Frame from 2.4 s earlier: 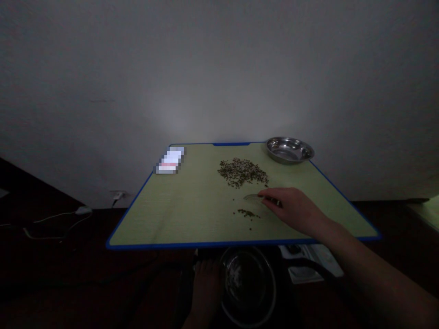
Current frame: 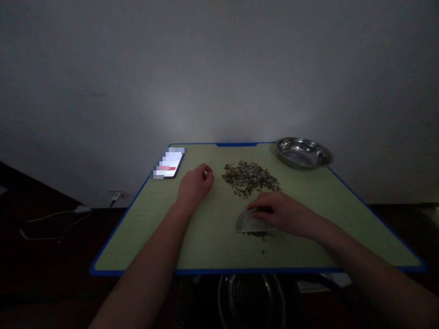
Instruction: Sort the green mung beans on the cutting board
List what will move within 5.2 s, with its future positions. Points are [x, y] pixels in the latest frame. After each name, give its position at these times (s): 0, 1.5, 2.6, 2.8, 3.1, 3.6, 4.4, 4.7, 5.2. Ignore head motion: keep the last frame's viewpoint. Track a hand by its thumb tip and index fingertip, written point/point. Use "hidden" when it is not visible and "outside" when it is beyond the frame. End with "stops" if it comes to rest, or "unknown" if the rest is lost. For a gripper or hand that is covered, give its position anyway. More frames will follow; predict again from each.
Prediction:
clear plastic protractor: [252, 222] [263, 253] [269, 242] [286, 219] [298, 198] [293, 191] [250, 184] [262, 173] [250, 184]
large pile of mixed beans and seeds: [250, 178] [250, 178] [250, 178] [250, 178] [250, 178] [250, 178] [239, 181] stops
right hand: [253, 214]/[247, 214] [259, 243]/[252, 244] [271, 234]/[263, 233] [292, 215]/[287, 213] [306, 197]/[304, 196] [298, 186]/[293, 183] [249, 175]/[246, 175] [258, 166]/[257, 166] [249, 175]/[245, 174]

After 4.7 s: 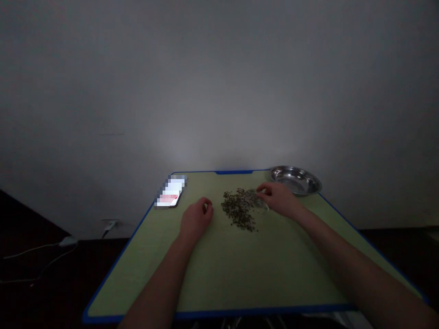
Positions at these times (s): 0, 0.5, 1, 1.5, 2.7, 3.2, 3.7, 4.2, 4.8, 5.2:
clear plastic protractor: [261, 200] [251, 211] [263, 191] hidden hidden hidden hidden [249, 184] hidden hidden
large pile of mixed beans and seeds: [241, 208] [239, 208] [245, 207] [237, 211] [247, 208] [247, 208] [249, 209] stops
right hand: [257, 193]/[256, 193] [249, 202]/[245, 201] [266, 189]/[263, 187] [239, 199]/[234, 202] [264, 194]/[261, 196] [268, 219]/[261, 218] [274, 215]/[265, 213] [255, 182]/[251, 183] [269, 222]/[264, 227] [281, 219]/[275, 221]

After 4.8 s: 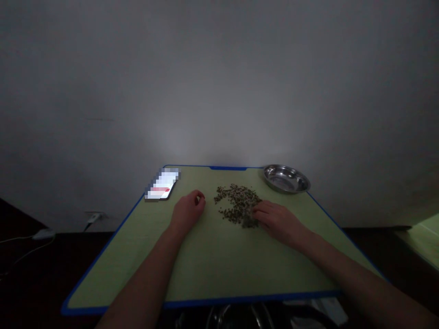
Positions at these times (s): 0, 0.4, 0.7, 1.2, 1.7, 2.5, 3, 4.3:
clear plastic protractor: hidden hidden hidden [271, 222] [263, 226] [261, 232] [256, 213] [263, 230]
right hand: [259, 218]/[254, 222] [271, 215]/[265, 217] [267, 230]/[257, 229] [275, 218]/[268, 218] [262, 222]/[259, 225] [261, 227]/[258, 231] [253, 206]/[249, 209] [260, 224]/[255, 225]

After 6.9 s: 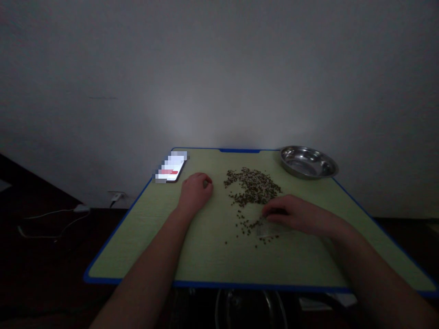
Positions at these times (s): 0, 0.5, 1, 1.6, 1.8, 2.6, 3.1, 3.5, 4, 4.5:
clear plastic protractor: [273, 226] [268, 224] [266, 220] [263, 222] [261, 221] [263, 215] [259, 224] [260, 207] [248, 212] [262, 209]
right hand: [267, 219]/[263, 222] [263, 217]/[259, 220] [264, 214]/[259, 216] [258, 214]/[251, 213] [256, 213]/[250, 213] [259, 209]/[255, 211] [257, 215]/[253, 217] [254, 199]/[251, 201] [246, 205]/[244, 207] [257, 200]/[255, 204]

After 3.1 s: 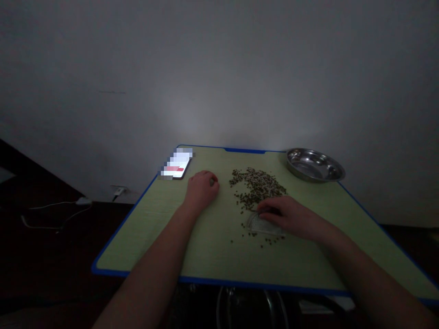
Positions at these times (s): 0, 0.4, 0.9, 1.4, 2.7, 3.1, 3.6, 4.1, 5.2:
clear plastic protractor: [264, 224] [265, 208] [254, 212] [267, 209] [259, 208] [259, 207] [253, 203] [240, 201] [225, 235]
right hand: [262, 215]/[258, 217] [260, 200]/[256, 201] [251, 204]/[249, 206] [262, 200]/[260, 204] [258, 201]/[257, 203] [257, 199]/[255, 201] [249, 194]/[249, 197] [238, 195]/[236, 195] [225, 226]/[219, 230]

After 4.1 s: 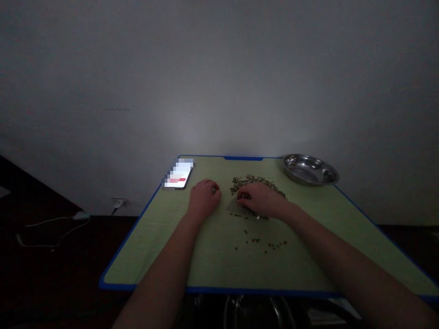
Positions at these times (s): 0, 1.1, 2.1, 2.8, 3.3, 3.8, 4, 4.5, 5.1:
clear plastic protractor: [242, 207] [230, 243] [271, 232] [263, 258] [267, 270] [269, 274] [270, 274] [272, 275] [290, 242]
small batch of green mung beans: [261, 243] [261, 243] [264, 245] [266, 271] [267, 283] hidden hidden hidden hidden
right hand: [240, 202]/[238, 202] [229, 234]/[224, 238] [267, 222]/[265, 224] [254, 251]/[251, 250] [258, 260]/[256, 258] [261, 263]/[260, 263] [263, 264]/[262, 264] [265, 266]/[262, 267] [281, 231]/[283, 234]

